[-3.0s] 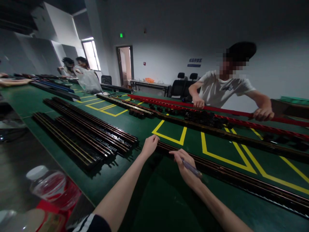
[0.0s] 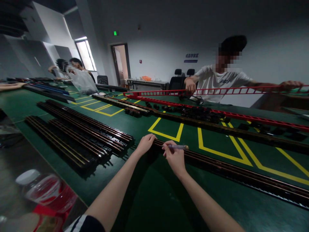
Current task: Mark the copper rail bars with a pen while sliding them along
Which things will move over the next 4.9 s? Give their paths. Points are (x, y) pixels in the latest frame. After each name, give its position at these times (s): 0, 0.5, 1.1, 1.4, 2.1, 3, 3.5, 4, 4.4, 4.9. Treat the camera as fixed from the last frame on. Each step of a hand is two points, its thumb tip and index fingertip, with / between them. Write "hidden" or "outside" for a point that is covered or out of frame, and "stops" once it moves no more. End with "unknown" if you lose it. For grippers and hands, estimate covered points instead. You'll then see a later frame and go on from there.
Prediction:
purple-grey marker pen: (177, 147) (179, 148) (187, 150) (187, 150) (186, 151) (190, 150) (192, 150) (197, 155) (201, 155) (201, 155)
long black rail with copper bars: (225, 168) (227, 171) (230, 170) (232, 170) (233, 171) (233, 171) (236, 173) (241, 175) stops
left hand: (154, 136)/(157, 141) (154, 135)/(157, 141) (154, 136)/(156, 141) (154, 136)/(156, 141) (153, 136)/(156, 141) (154, 135)/(157, 141) (154, 136)/(157, 141) (163, 148)/(168, 142) (166, 150)/(169, 144) (166, 150)/(169, 144)
right hand: (163, 143)/(162, 147) (165, 144)/(164, 147) (170, 146)/(169, 149) (171, 146)/(169, 150) (171, 146)/(170, 151) (173, 145)/(173, 151) (175, 147)/(174, 150) (179, 150)/(178, 152) (182, 150)/(181, 152) (182, 151)/(181, 154)

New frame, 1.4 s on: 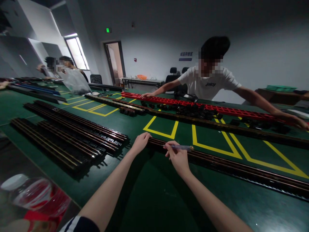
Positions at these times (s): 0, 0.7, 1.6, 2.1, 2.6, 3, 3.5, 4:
purple-grey marker pen: (181, 147) (180, 148) (183, 146) (186, 147) (191, 151) (195, 150) (194, 151) (199, 150)
long black rail with copper bars: (223, 164) (224, 165) (224, 164) (227, 166) (231, 168) stops
left hand: (149, 134)/(152, 140) (149, 135)/(152, 139) (149, 134)/(152, 139) (149, 134)/(152, 140) (158, 146)/(164, 140) (161, 148)/(164, 142) stops
right hand: (165, 144)/(164, 147) (165, 144)/(165, 148) (167, 143)/(167, 148) (169, 144)/(168, 148) (173, 147)/(173, 149) (177, 147)/(175, 149) (176, 147)/(175, 151) (180, 146)/(179, 151)

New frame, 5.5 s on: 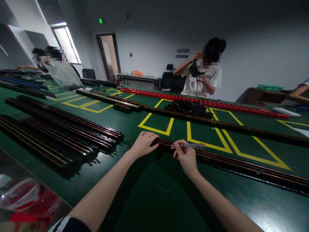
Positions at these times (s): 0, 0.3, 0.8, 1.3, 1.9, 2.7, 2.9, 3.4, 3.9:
left hand: (158, 144)/(159, 138) (157, 142)/(158, 138) (152, 138)/(156, 135) (152, 139)/(159, 135) (150, 139)/(158, 135) (158, 142)/(159, 136) stops

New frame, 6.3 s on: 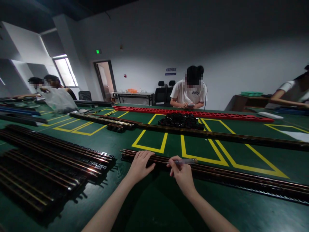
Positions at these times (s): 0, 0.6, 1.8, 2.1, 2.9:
purple-grey marker pen: (184, 161) (184, 161) (192, 166) (192, 165) (194, 164)
long black rail with copper bars: (210, 173) (211, 173) (214, 174) (218, 176) (219, 177)
right hand: (171, 159)/(168, 165) (171, 159)/(168, 166) (177, 162)/(174, 165) stops

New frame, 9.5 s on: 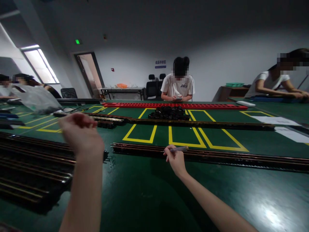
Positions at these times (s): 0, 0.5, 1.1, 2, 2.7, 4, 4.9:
purple-grey marker pen: (178, 149) (180, 147) (185, 151) stops
long black rail with copper bars: (202, 155) (202, 155) (202, 156) (200, 155) (198, 155) stops
left hand: (86, 118)/(97, 119) (155, 153)/(158, 145) (162, 153)/(157, 147) (161, 152)/(157, 145) (157, 151)/(156, 145) (156, 153)/(159, 145) (159, 152)/(158, 146)
right hand: (165, 147)/(165, 153) (166, 146)/(166, 152) (171, 151)/(170, 152) stops

